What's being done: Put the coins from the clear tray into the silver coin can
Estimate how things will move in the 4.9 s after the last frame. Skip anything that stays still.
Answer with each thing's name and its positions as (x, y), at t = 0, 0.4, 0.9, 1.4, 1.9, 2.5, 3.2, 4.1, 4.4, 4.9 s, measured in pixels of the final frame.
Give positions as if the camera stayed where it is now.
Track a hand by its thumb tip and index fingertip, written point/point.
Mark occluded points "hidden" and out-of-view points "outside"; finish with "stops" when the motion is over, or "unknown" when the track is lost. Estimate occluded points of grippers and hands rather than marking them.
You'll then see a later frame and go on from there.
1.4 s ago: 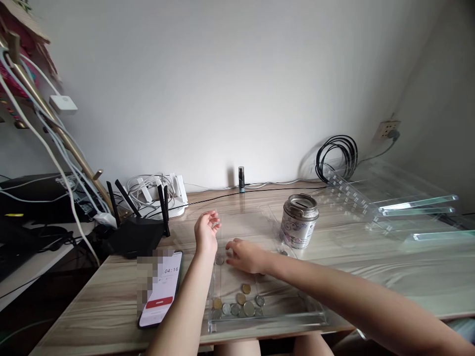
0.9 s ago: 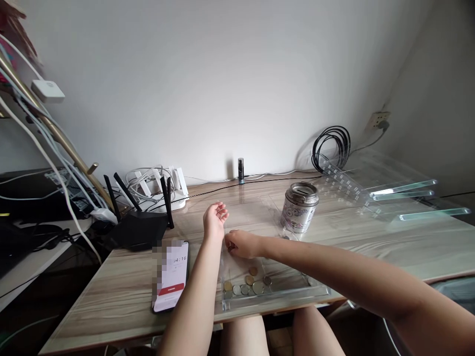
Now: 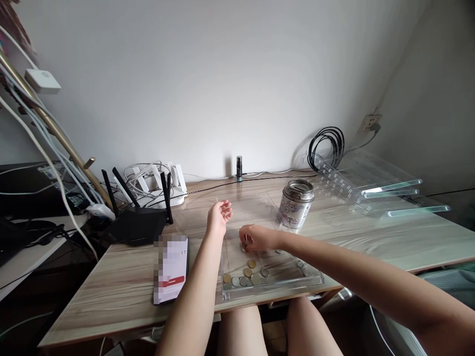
left hand: (224, 202)/(226, 201) (227, 203)/(231, 203) (246, 210)/(248, 216) (251, 221)/(245, 220) (264, 239)/(261, 240) (247, 216)/(251, 228) (261, 239)/(255, 239) (259, 228)/(256, 236) (255, 228)/(251, 235) (252, 234)/(250, 241)
right hand: (248, 251)/(244, 245) (266, 287)/(256, 283) (254, 220)/(252, 219) (267, 238)/(266, 237) (278, 244)/(273, 244) (268, 240)/(267, 239) (281, 252)/(276, 246) (295, 258)/(289, 251) (297, 260)/(291, 258) (303, 259)/(295, 260)

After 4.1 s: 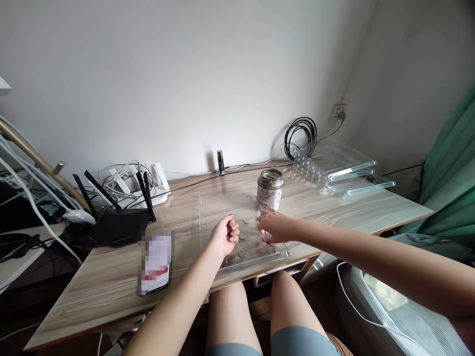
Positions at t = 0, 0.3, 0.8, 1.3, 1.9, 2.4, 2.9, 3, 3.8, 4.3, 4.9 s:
handful of mostly silver coins: hidden hidden hidden hidden (227, 236) (231, 233) (228, 206) (227, 204) (227, 208) stops
left hand: (234, 216)/(230, 224) (229, 216)/(225, 223) (227, 222)/(225, 228) (233, 224)/(231, 229) (228, 228)/(230, 227) (234, 225)/(238, 221) (231, 197)/(234, 194) (225, 195)/(232, 194) (227, 200)/(235, 197) (221, 199)/(233, 198) (226, 198)/(236, 197)
right hand: (266, 239)/(261, 233) (268, 240)/(264, 239) (273, 239)/(267, 241) (280, 244)/(270, 249) (277, 249)/(279, 254) (242, 204)/(240, 206) unknown

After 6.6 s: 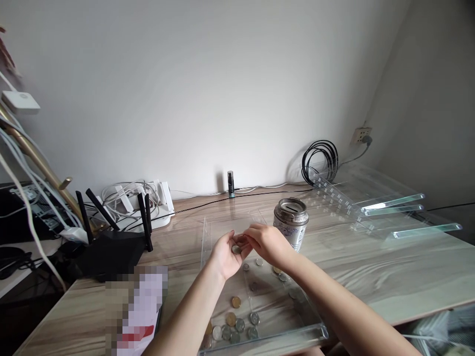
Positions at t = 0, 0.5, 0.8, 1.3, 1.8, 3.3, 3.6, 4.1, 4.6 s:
left hand: (235, 232)/(240, 235) (238, 235)/(250, 234) (237, 233)/(250, 233) (232, 229)/(245, 230) (228, 226)/(245, 227) (245, 269)/(251, 269) (234, 287)/(244, 275) (220, 292)/(226, 301) (197, 299)/(202, 298)
right hand: (246, 239)/(245, 244) (288, 203)/(289, 204) (286, 202)/(286, 203) (256, 227)/(253, 232) (278, 203)/(277, 204) (260, 261)/(259, 256) (268, 275)/(266, 268) (238, 345)/(225, 321) (218, 351)/(213, 347)

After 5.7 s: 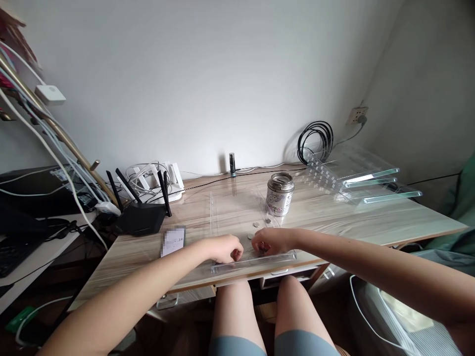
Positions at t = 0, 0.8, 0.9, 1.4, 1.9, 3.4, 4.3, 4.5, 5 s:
left hand: (230, 261)/(236, 266) (235, 240)/(238, 233) (238, 230)/(239, 223) (239, 225)/(242, 223) (230, 219)/(227, 223) (258, 225)/(252, 223) (259, 218)/(255, 216) (247, 212)/(249, 215) (252, 221)/(243, 229)
right hand: (268, 255)/(260, 256) (280, 250)/(278, 253) (280, 250)/(278, 253) (249, 227)/(246, 227) (285, 248)/(281, 248) (268, 219)/(265, 218) (276, 233)/(272, 233) (267, 222)/(264, 222) (279, 248)/(275, 242)

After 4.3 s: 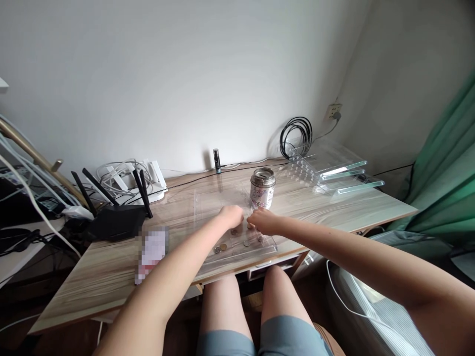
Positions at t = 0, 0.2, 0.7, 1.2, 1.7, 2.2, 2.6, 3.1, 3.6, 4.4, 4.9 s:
left hand: (243, 214)/(238, 213) (230, 209)/(232, 212) (235, 218)/(226, 227) (238, 237)/(236, 239) (232, 239)/(235, 232) (237, 216)/(234, 227) (218, 227)/(221, 227) (226, 249)/(222, 250) (226, 246)/(221, 251) (219, 223)/(217, 225) (219, 223)/(217, 226)
right hand: (259, 228)/(255, 227) (250, 218)/(247, 218) (262, 242)/(258, 237) (265, 239)/(263, 239) (253, 228)/(250, 226) (240, 221)/(242, 219) (233, 233)/(233, 228) (232, 236)/(230, 234) (253, 248)/(245, 244) (264, 174)/(265, 171) (261, 174)/(260, 169)

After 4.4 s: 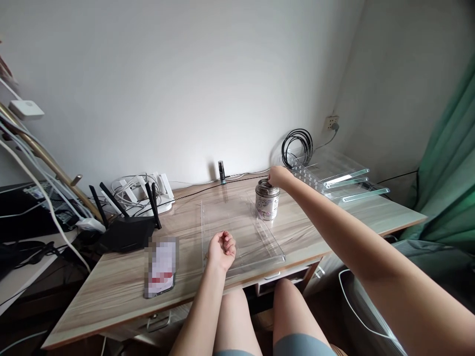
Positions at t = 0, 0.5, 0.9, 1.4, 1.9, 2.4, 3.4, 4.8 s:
left hand: (227, 234)/(225, 236) (227, 234)/(226, 236) (227, 234)/(225, 236) (215, 232)/(224, 224) (221, 231)/(231, 224) (226, 233)/(232, 227) (225, 233)/(230, 227) (230, 230)/(232, 233)

